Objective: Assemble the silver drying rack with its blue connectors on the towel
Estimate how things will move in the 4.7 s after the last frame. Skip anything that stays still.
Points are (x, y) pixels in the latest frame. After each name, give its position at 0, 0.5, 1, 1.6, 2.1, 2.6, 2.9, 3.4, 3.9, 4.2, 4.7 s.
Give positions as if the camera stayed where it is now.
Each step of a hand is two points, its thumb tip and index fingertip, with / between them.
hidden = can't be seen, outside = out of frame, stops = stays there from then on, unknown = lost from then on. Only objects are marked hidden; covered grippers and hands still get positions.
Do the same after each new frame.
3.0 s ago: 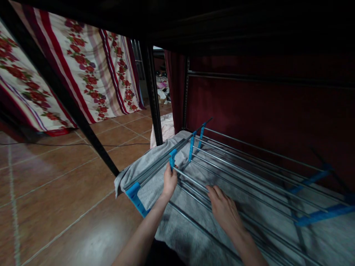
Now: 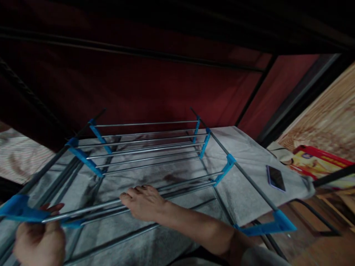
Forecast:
silver metal rod: (145, 194) (145, 195) (144, 197) (165, 192) (164, 192) (164, 193) (147, 194) (147, 192) (146, 193) (148, 189) (148, 187)
right hand: (130, 203)/(125, 201) (129, 203)/(124, 202) (194, 193)/(187, 184) (204, 188)/(200, 179) (205, 187)/(201, 181) unknown

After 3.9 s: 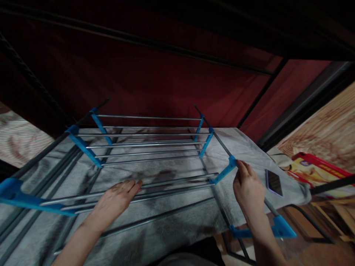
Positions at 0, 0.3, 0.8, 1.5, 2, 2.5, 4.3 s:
silver metal rod: (145, 186) (147, 183) (148, 181) (144, 181) (144, 181) (143, 181) (158, 182)
left hand: (133, 190)/(143, 184) (133, 189)/(141, 182) (134, 188)/(139, 180) (133, 189)/(138, 181) (132, 190)/(137, 181) (133, 187)/(139, 179) (34, 191)/(33, 188)
right hand: (239, 173)/(235, 159) (231, 177)/(227, 168) (227, 170)/(228, 161) (223, 171)/(226, 162) unknown

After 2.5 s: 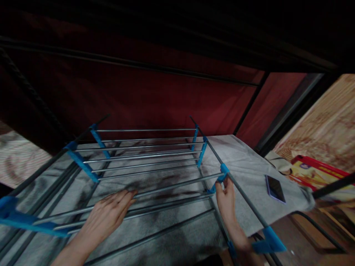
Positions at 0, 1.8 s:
silver drying rack with blue connectors: (151, 171) (161, 168)
silver metal rod: (143, 194) (158, 195)
left hand: (133, 201)/(139, 193) (36, 210)/(35, 207)
right hand: (219, 182)/(223, 171) (41, 229)/(51, 223)

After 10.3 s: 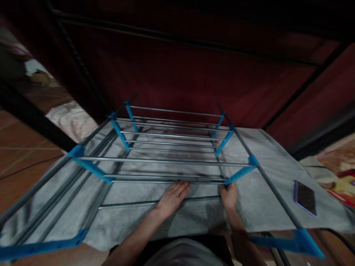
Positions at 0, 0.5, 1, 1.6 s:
silver metal rod: (168, 180) (173, 184) (174, 183) (177, 183)
left hand: (179, 195)/(191, 187) (163, 187)/(170, 176) (132, 190)/(132, 183) (112, 189)/(115, 184)

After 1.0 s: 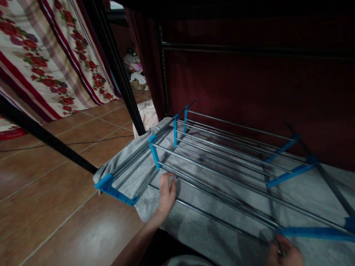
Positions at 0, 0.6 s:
left hand: (174, 181)/(176, 175) (159, 172)/(161, 169)

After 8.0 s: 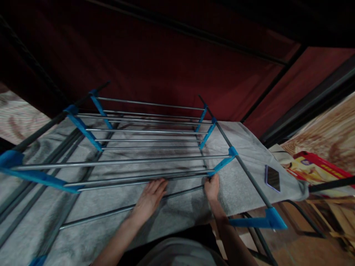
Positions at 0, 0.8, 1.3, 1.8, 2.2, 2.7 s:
silver drying rack with blue connectors: (153, 146) (159, 151) (153, 146) stops
silver metal rod: (139, 205) (150, 209) (142, 199) (142, 206) (144, 198) (144, 193)
left hand: (164, 194)/(168, 184) (159, 215)/(166, 204) (142, 207)/(147, 197) (155, 208)/(159, 203) (157, 197)/(161, 187) (162, 191)/(166, 183)
right hand: (209, 180)/(210, 175) (208, 177)/(209, 175) (211, 178)/(213, 172) (218, 177)/(221, 171) (219, 172)/(221, 164) (218, 173)/(221, 164)

